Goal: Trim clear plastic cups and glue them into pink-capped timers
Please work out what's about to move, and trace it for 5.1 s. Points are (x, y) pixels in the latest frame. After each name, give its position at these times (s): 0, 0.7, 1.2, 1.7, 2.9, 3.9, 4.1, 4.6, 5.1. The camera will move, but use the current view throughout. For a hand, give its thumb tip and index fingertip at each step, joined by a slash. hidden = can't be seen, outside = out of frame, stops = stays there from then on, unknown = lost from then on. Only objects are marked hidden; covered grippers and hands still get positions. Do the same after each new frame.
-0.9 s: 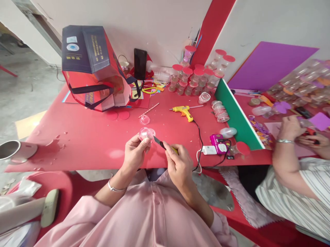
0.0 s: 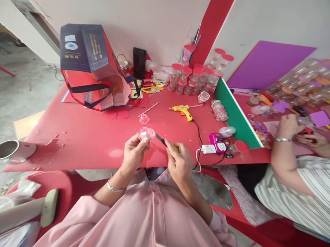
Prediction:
yellow and black utility knife: (168, 144) (166, 146) (163, 147) stops
left hand: (148, 138)/(146, 143) (149, 138)/(146, 143) (150, 142)/(144, 145) (150, 145)/(143, 146) stops
right hand: (170, 150)/(165, 141) (168, 152)/(163, 142) (167, 154)/(160, 143) (167, 156)/(160, 146) (166, 154)/(158, 145) stops

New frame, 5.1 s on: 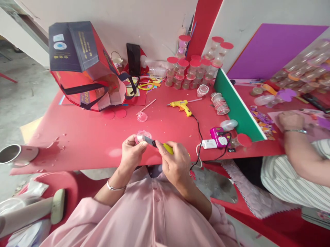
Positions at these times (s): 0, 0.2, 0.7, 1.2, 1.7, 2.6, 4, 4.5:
left hand: (148, 142)/(140, 145) (148, 141)/(140, 144) (147, 141)/(138, 145) (146, 140)/(138, 143) (145, 137)/(141, 140) (147, 136)/(142, 138) (148, 138)/(139, 142) (148, 140)/(139, 143)

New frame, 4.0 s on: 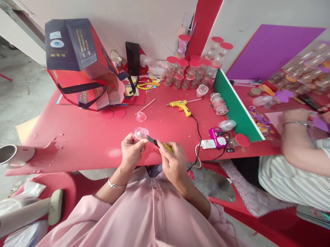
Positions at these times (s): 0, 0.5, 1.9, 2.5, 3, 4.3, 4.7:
small clear plastic cup: (141, 134) (139, 135) (139, 137) (139, 136) (140, 136) (142, 132) (146, 119)
yellow and black utility knife: (160, 145) (159, 145) (159, 147) (158, 146) (159, 146) (161, 141) (167, 128)
left hand: (148, 139)/(138, 142) (147, 140)/(138, 144) (147, 141)/(138, 144) (146, 140)/(139, 143) (147, 140)/(139, 144) (149, 135)/(141, 139) (151, 122)/(145, 125)
right hand: (163, 151)/(157, 141) (162, 151)/(156, 142) (162, 152)/(157, 143) (162, 151)/(156, 143) (163, 153)/(156, 143) (165, 147)/(159, 137) (168, 131)/(165, 123)

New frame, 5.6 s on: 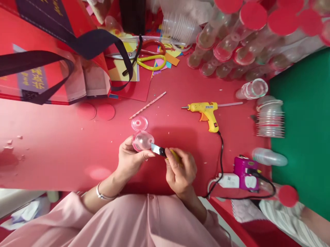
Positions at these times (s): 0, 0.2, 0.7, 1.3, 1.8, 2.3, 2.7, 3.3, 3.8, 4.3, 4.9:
small clear plastic cup: (143, 141) (143, 139) (141, 136) (152, 138) (152, 146) (148, 145) (148, 143) (149, 142) (148, 144) stops
yellow and black utility knife: (167, 154) (166, 152) (167, 149) (177, 158) (174, 168) (171, 167) (171, 166) (171, 163) (171, 165) (170, 167) (170, 169)
left hand: (155, 154)/(144, 146) (153, 152)/(143, 144) (152, 145)/(141, 141) (163, 150)/(151, 143) (162, 158)/(148, 153) (158, 156)/(146, 152) (158, 156)/(148, 149) (159, 153)/(148, 150) (158, 156)/(148, 149) (157, 156)/(147, 151) (156, 158)/(145, 151)
right hand: (169, 159)/(166, 149) (169, 158)/(165, 146) (169, 155)/(165, 144) (178, 165)/(177, 153) (176, 175)/(174, 163) (173, 176)/(171, 163) (173, 174)/(170, 161) (173, 170)/(171, 158) (173, 174)/(171, 161) (172, 176)/(169, 162) (171, 177)/(169, 164)

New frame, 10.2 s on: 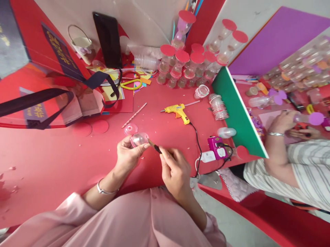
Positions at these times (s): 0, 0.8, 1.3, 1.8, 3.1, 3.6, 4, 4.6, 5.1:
small clear plastic cup: (140, 140) (138, 140) (139, 137) (141, 133) (185, 192) (174, 189) (144, 141) (139, 134) (139, 137)
yellow and black utility knife: (161, 151) (160, 150) (165, 146) (160, 120) (142, 133) (156, 133) (169, 139) (161, 146) (159, 148)
left hand: (149, 144)/(141, 144) (149, 144)/(140, 145) (146, 142)/(137, 143) (143, 136)/(141, 136) (183, 196)/(181, 194) (182, 213)/(173, 197) (147, 147)/(143, 140) (144, 141)/(136, 137) (143, 144)/(137, 140)
right hand: (165, 156)/(160, 147) (164, 157)/(159, 147) (167, 153)/(163, 142) (160, 123)/(153, 115) (136, 138)/(131, 131) (152, 136)/(146, 128) (170, 144)/(166, 134) (162, 150)/(158, 141) (160, 151)/(155, 142)

